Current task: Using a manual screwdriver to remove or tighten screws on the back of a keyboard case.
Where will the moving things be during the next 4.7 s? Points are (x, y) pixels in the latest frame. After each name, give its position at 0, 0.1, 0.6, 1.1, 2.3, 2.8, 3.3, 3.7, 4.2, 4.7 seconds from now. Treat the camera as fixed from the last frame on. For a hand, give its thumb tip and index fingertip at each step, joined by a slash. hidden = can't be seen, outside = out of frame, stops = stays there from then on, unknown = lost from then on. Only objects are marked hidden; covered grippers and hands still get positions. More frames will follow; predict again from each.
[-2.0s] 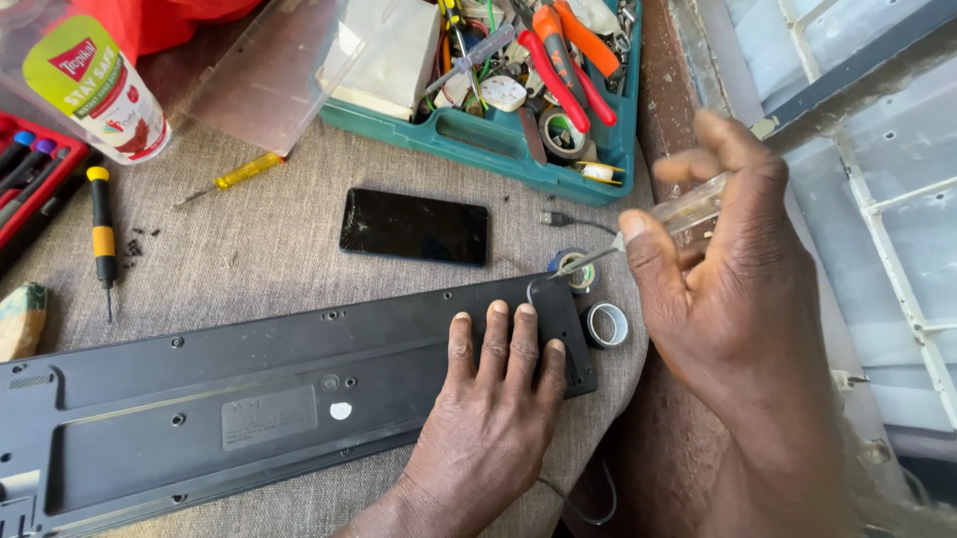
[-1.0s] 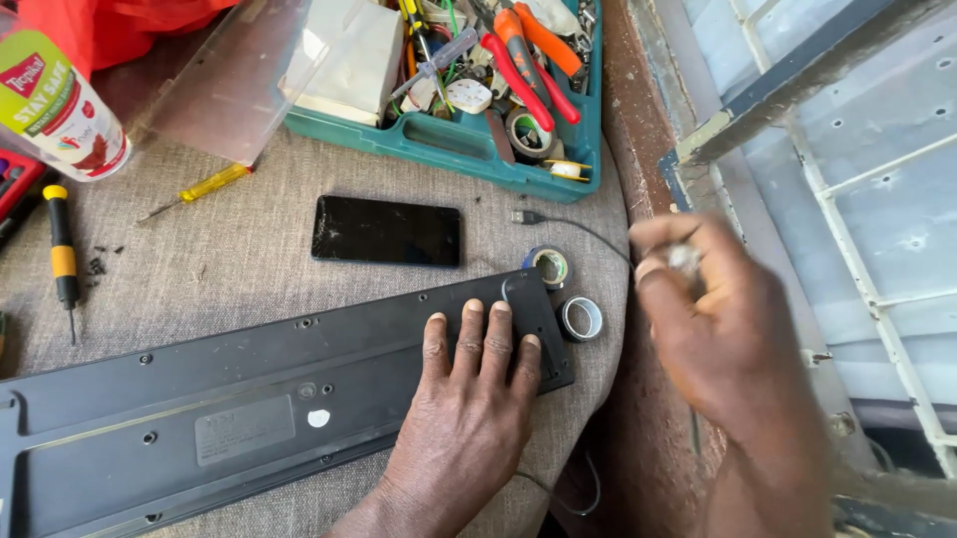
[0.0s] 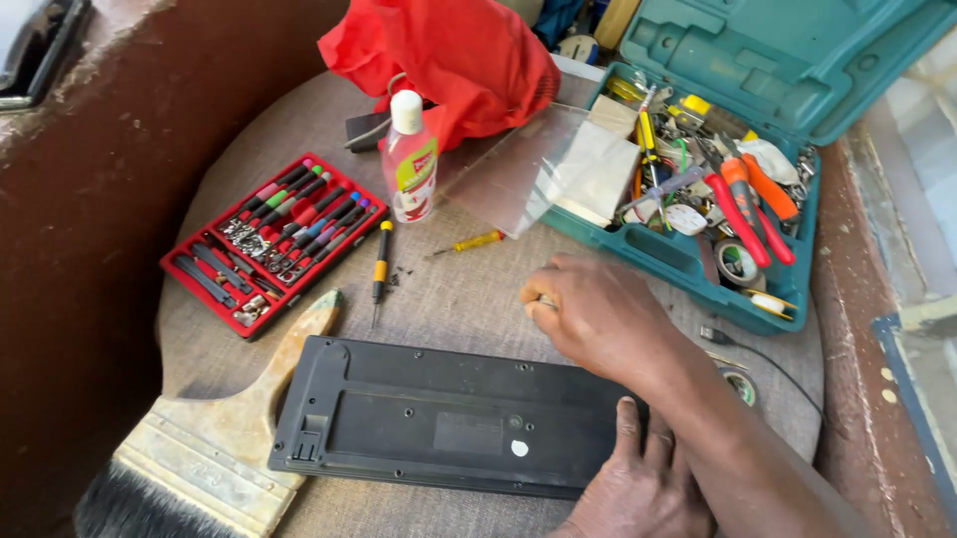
clear-handled screwdriver: (546, 303) (503, 299) (585, 332) (793, 329) (519, 295) (420, 265) (632, 261) (880, 533) (798, 531) (801, 532)
left hand: (696, 473)/(697, 432) (687, 471)/(709, 438) (686, 505)/(709, 459) (709, 497)/(716, 453) (708, 462)/(712, 441) (701, 467)/(710, 417) (703, 504)/(709, 454) (705, 508)/(717, 454) (706, 505)/(717, 452) (698, 504)/(713, 452)
right hand: (530, 310)/(530, 308) (486, 306)/(490, 307) (458, 283)/(457, 294) (766, 332)/(758, 335) (499, 303)/(506, 313) (412, 265)/(420, 278) (610, 277)/(603, 273) (821, 504)/(813, 496) (748, 500)/(737, 489) (749, 503)/(737, 490)

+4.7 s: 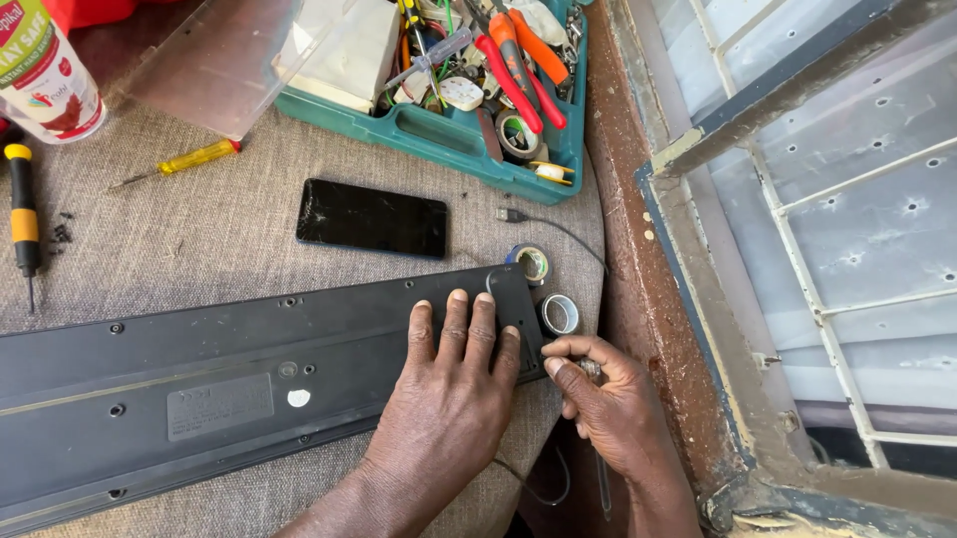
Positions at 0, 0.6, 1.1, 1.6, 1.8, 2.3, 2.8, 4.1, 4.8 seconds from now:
clear-handled screwdriver: (591, 374) (593, 375) (649, 387) (688, 353) (690, 355) (677, 346) (670, 342) (671, 337) (658, 340)
left hand: (502, 384)/(510, 329) (505, 382)/(510, 329) (501, 383)/(513, 332) (503, 399)/(531, 343) (501, 398)/(535, 345) (501, 410)/(541, 349) (499, 404)/(538, 350) (502, 396)/(535, 342) (502, 402)/(532, 341)
right hand: (549, 364)/(540, 356) (553, 365)/(544, 359) (639, 363)/(625, 332) (719, 345)/(748, 316) (727, 347)/(753, 320) (712, 338)/(736, 310) (687, 325)/(729, 299) (656, 311)/(715, 255) (687, 331)/(725, 232)

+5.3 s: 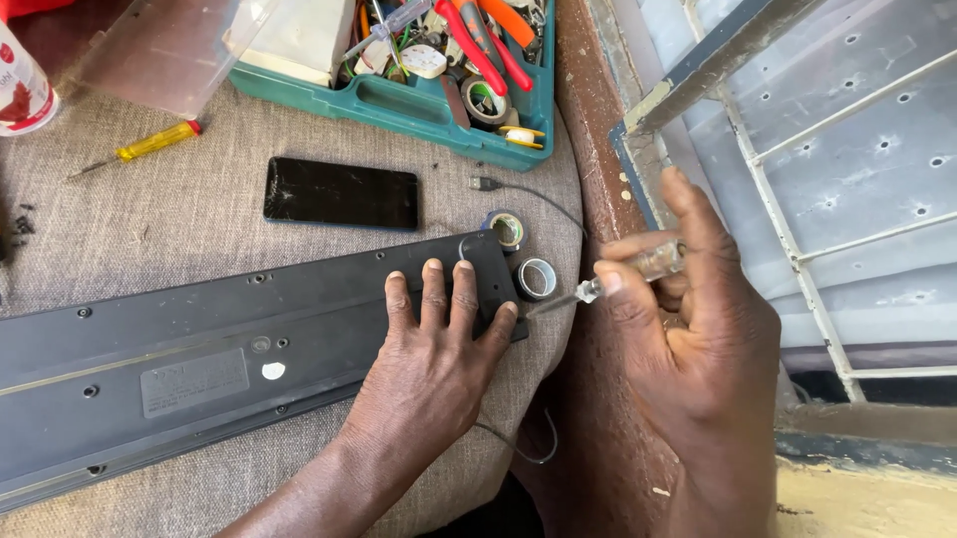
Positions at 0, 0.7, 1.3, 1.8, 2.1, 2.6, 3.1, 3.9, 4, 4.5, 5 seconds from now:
clear-handled screwdriver: (613, 281) (615, 278) (621, 289) (617, 293) (633, 289) (624, 292) (622, 293) (690, 319) (645, 364) (558, 404) (571, 400)
left hand: (480, 371)/(508, 304) (480, 365)/(507, 307) (478, 365)/(509, 307) (480, 364)/(507, 309) (477, 363)/(507, 308) (481, 362)/(509, 308) (478, 363)/(508, 310) (474, 362)/(507, 310) (481, 351)/(503, 306) (535, 398)/(535, 354) (514, 369)/(511, 355)
right hand: (612, 267)/(669, 174) (589, 258)/(637, 214) (593, 281)/(650, 214) (583, 285)/(641, 266) (597, 253)/(687, 209) (610, 276)/(654, 223) (624, 295)/(663, 222) (727, 282)/(778, 242) (632, 296)/(636, 261) (535, 334)/(532, 303) (538, 335)/(538, 296)

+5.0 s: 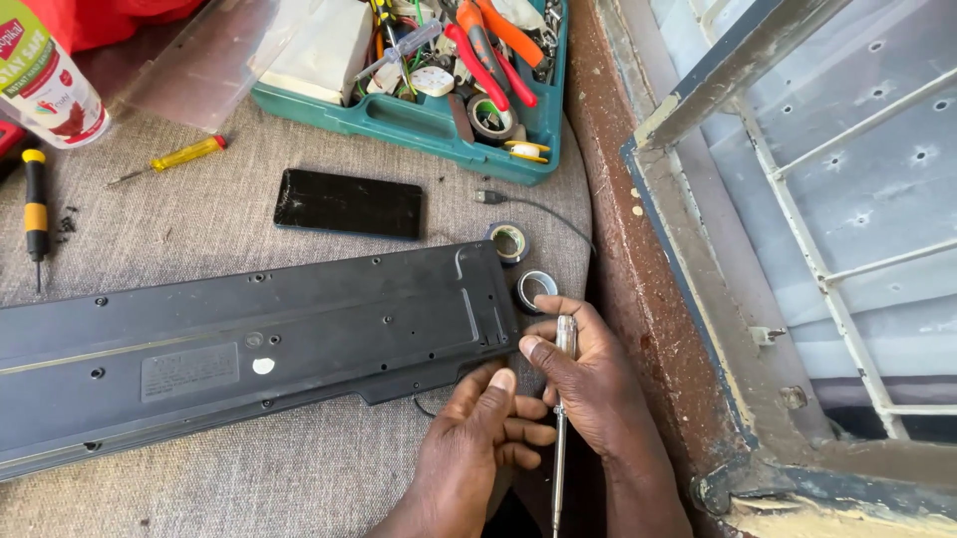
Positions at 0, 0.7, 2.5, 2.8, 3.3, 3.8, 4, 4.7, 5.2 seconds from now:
clear-handled screwdriver: (562, 411) (558, 373) hidden (383, 249) hidden hidden hidden (256, 298) (375, 357)
black keyboard: (199, 359) (199, 359) (199, 359) (199, 359) (217, 336) (223, 347) (233, 361) (210, 369) (210, 369)
left hand: (504, 376)/(507, 364) (503, 350)/(541, 356) (335, 390)/(348, 356) (216, 464)/(178, 315) (29, 537)/outside outside outside outside outside
right hand: (529, 342)/(535, 304) (521, 335)/(518, 309) (212, 196)/(144, 124) (363, 270)/(339, 235) (184, 467)/(77, 274) (209, 458)/(97, 298) (221, 461)/(106, 309) (207, 395)/(194, 208) (327, 401)/(293, 258)

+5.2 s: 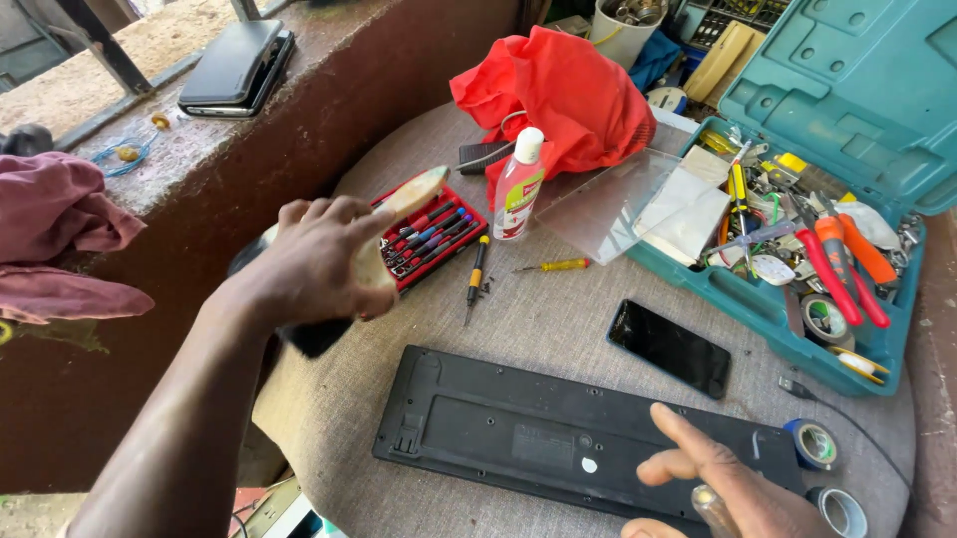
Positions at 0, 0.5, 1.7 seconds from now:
clear-handled screwdriver: (713, 511) outside outside
black keyboard: (568, 439) (568, 439) (484, 439)
wide wooden paintbrush: (347, 257) (426, 239) (425, 235)
left hand: (394, 303)/(404, 222) (435, 284)/(441, 206) (409, 428)/(449, 389)
right hand: (641, 517)/(671, 397) outside outside

